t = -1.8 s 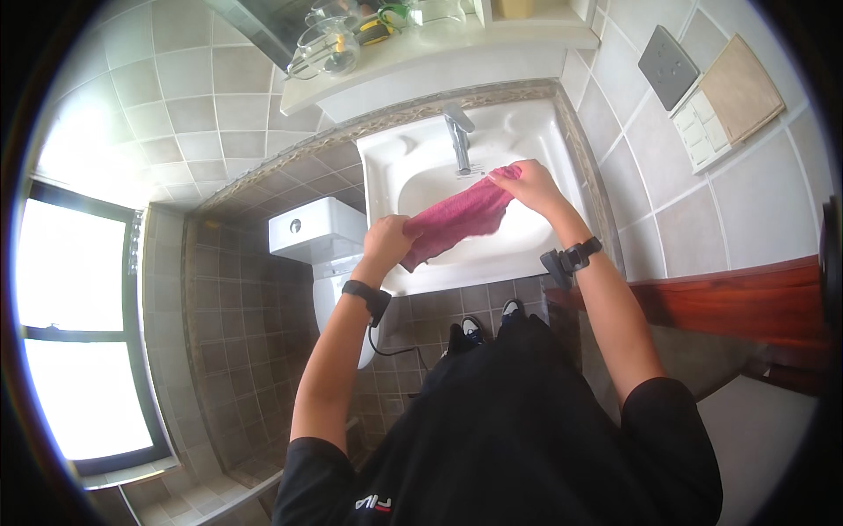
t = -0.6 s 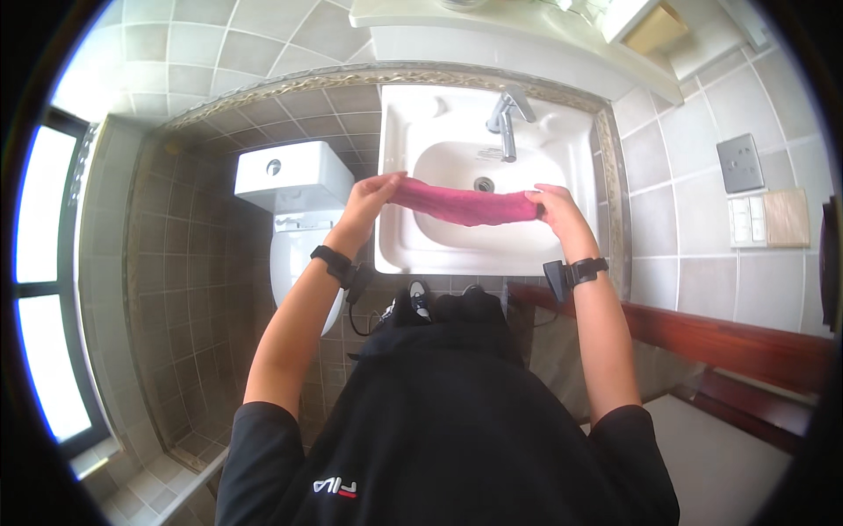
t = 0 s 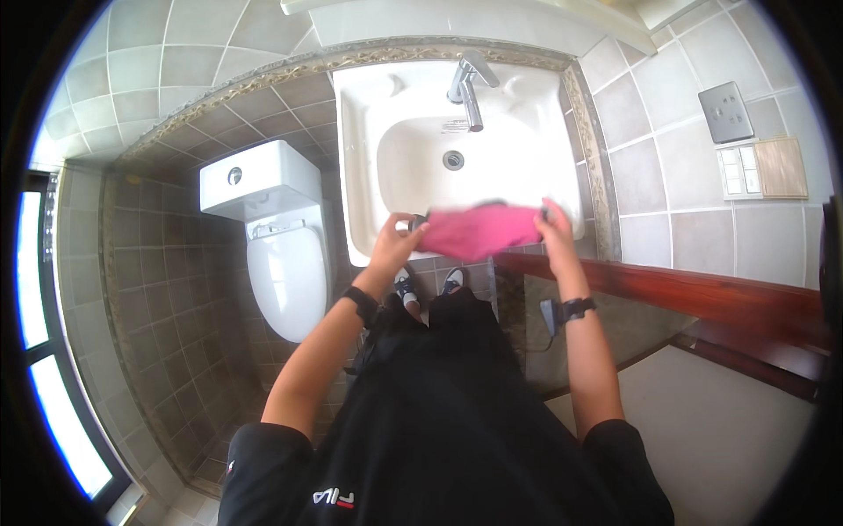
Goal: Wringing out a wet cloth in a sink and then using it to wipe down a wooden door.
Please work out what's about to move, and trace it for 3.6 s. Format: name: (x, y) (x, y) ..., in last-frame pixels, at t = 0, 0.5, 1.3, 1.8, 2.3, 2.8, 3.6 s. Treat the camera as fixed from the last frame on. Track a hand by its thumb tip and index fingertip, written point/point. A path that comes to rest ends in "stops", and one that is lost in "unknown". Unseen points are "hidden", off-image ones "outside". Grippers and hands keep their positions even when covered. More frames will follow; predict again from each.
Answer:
pink and grey cloth: (482, 230) (460, 238) (453, 235) (465, 235) (470, 237) (470, 233) (474, 227)
left hand: (425, 228)/(417, 226) (403, 266)/(397, 251) (433, 277)/(435, 242) (426, 271)/(435, 240) (414, 271)/(424, 258) (436, 246)/(434, 225) (429, 233)/(436, 223)
right hand: (535, 217)/(539, 199) (514, 214)/(515, 196) (499, 251)/(492, 235) (518, 262)/(501, 240) (525, 253)/(516, 243) (505, 235)/(502, 218) (511, 224)/(506, 214)

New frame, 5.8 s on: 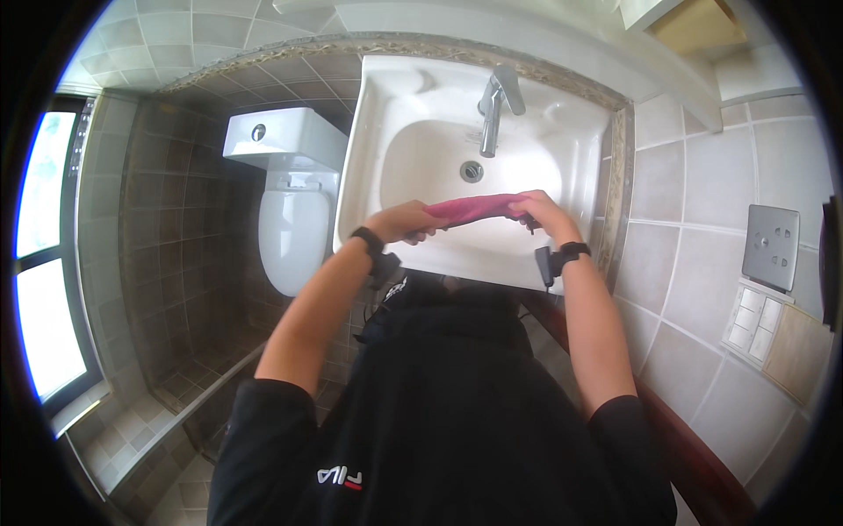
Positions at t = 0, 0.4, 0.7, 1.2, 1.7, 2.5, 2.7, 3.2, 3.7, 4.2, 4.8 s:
pink and grey cloth: (474, 208) (468, 220) (459, 207) (475, 204) (472, 190) (489, 198) (487, 192) (468, 218) (480, 203) (511, 183) (503, 187)
left hand: (447, 222)/(443, 232) (450, 220)/(440, 214) (428, 216)/(421, 210) (447, 214)/(438, 210) (455, 217)/(457, 200) (480, 208)/(482, 185) (496, 220)/(492, 192) (466, 243)/(476, 228) (464, 208)/(471, 196) (496, 181)/(497, 176) (500, 206)/(497, 204)
right hand: (510, 206)/(509, 207) (481, 234)/(484, 221) (485, 217)/(491, 219) (496, 213)/(507, 216) (489, 213)/(499, 201) (500, 201)/(488, 198) (492, 201)/(483, 193) (479, 216)/(477, 180) (488, 220)/(493, 210) (521, 197)/(529, 170) (515, 190)/(520, 176)

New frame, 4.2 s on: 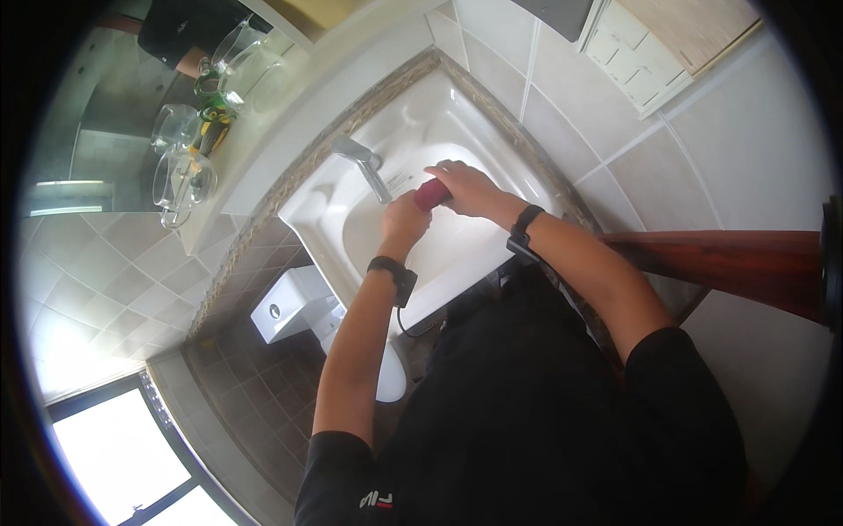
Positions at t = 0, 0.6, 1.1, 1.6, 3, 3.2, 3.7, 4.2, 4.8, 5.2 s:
pink and grey cloth: (431, 195) (424, 204) (435, 221) (429, 223) (439, 238) (440, 237) (412, 234) (461, 212) (431, 217) (356, 259)
left hand: (421, 204)/(420, 200) (436, 218)/(434, 219) (425, 231)/(426, 222) (422, 235)/(422, 227) (426, 238)/(429, 232) (427, 241)/(430, 234) (407, 252)/(399, 242) (439, 250)/(431, 221) (451, 243)/(441, 217) (362, 266)/(359, 260)
right hand: (446, 196)/(429, 174) (435, 197)/(425, 186) (446, 231)/(444, 230) (442, 231)/(432, 208) (449, 252)/(449, 253) (453, 247)/(448, 241) (462, 206)/(459, 191) (462, 193)/(457, 199) (436, 232)/(427, 232) (466, 230)/(466, 207)

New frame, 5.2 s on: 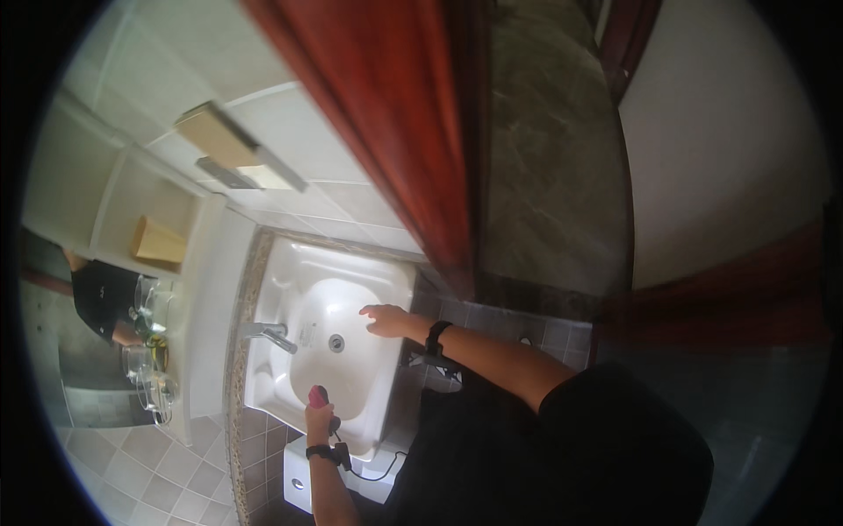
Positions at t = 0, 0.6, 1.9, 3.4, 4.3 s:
pink and grey cloth: (319, 398) (342, 333) (668, 128) (622, 21) (634, 10)
left hand: (326, 401)/(322, 399) (354, 346)/(343, 333) (643, 111)/(646, 112) (607, 16)/(609, 16) (625, 8)/(623, 6)
right hand: (370, 326)/(362, 311) (599, 322)/(592, 322) (681, 124)/(676, 143) (632, 24)/(634, 26) (643, 12)/(644, 13)

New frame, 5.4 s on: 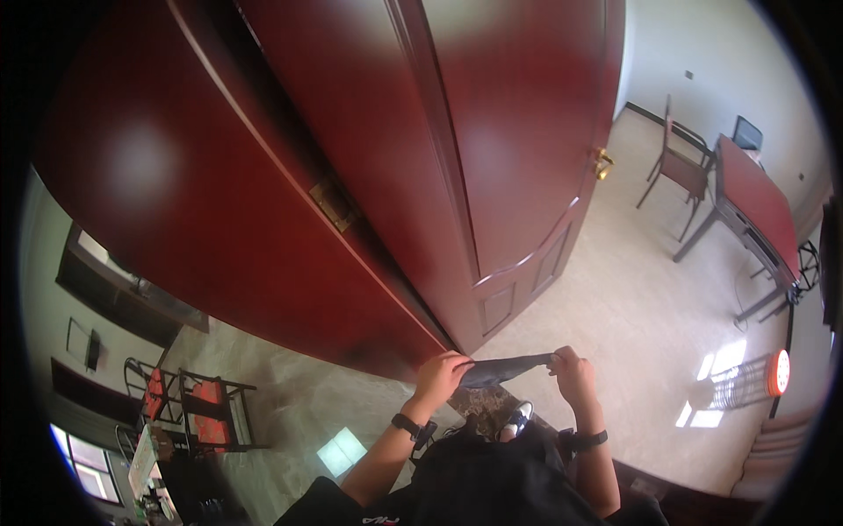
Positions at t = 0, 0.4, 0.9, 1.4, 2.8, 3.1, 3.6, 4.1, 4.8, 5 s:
pink and grey cloth: (503, 368) (500, 322) (451, 197) (397, 115) (506, 206) (500, 264) (502, 308) (580, 287) (678, 240) (685, 224)
left hand: (470, 365)/(471, 360) (446, 332)/(441, 330) (422, 230)/(377, 193) (383, 132)/(329, 73) (492, 209)/(468, 181) (502, 285)/(488, 271) (503, 345)/(499, 323) (553, 329)/(555, 299) (663, 233)/(666, 227) (668, 214)/(667, 213)
right hand: (552, 358)/(554, 359) (546, 314)/(543, 305) (499, 219)/(504, 157) (416, 95)/(411, 25) (498, 187)/(507, 130) (499, 272)/(493, 246) (512, 327)/(500, 303) (606, 317)/(607, 286) (688, 251)/(690, 245) (695, 230)/(696, 225)

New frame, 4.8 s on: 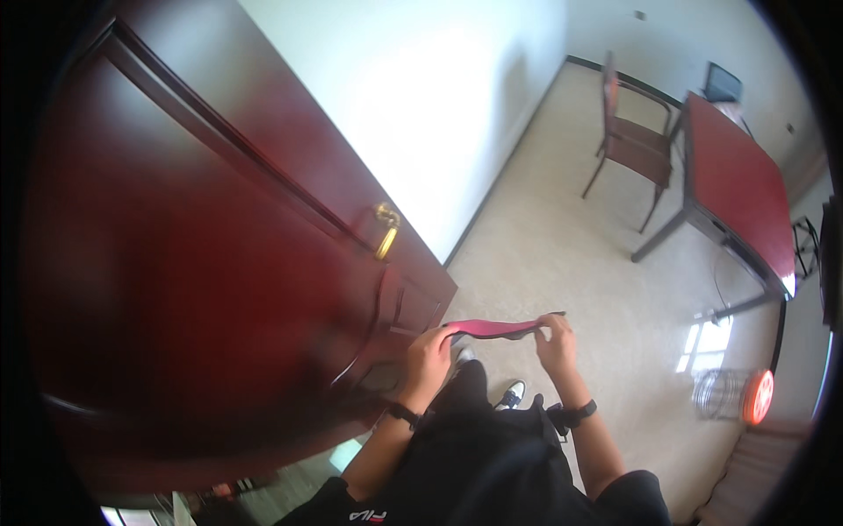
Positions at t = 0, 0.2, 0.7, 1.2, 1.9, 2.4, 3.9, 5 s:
pink and grey cloth: (498, 329) (518, 299) (403, 232) (389, 237) (410, 254) (399, 230) (458, 296) (467, 337)
red wooden door with brass handle: (263, 276) (263, 276) (263, 276) (263, 276) (263, 276) (319, 245) (361, 309) (387, 355)
left hand: (447, 336)/(453, 326) (462, 302)/(465, 297) (403, 255)/(384, 245) (396, 254)/(386, 261) (403, 272)/(386, 261) (398, 251)/(386, 251) (469, 313)/(463, 319) (477, 340)/(475, 354)
right hand: (538, 331)/(540, 322) (556, 294)/(558, 285) (434, 237)/(416, 218) (412, 243)/(384, 222) (439, 236)/(417, 234) (426, 215)/(402, 207) (473, 276)/(450, 295) (483, 316)/(470, 333)

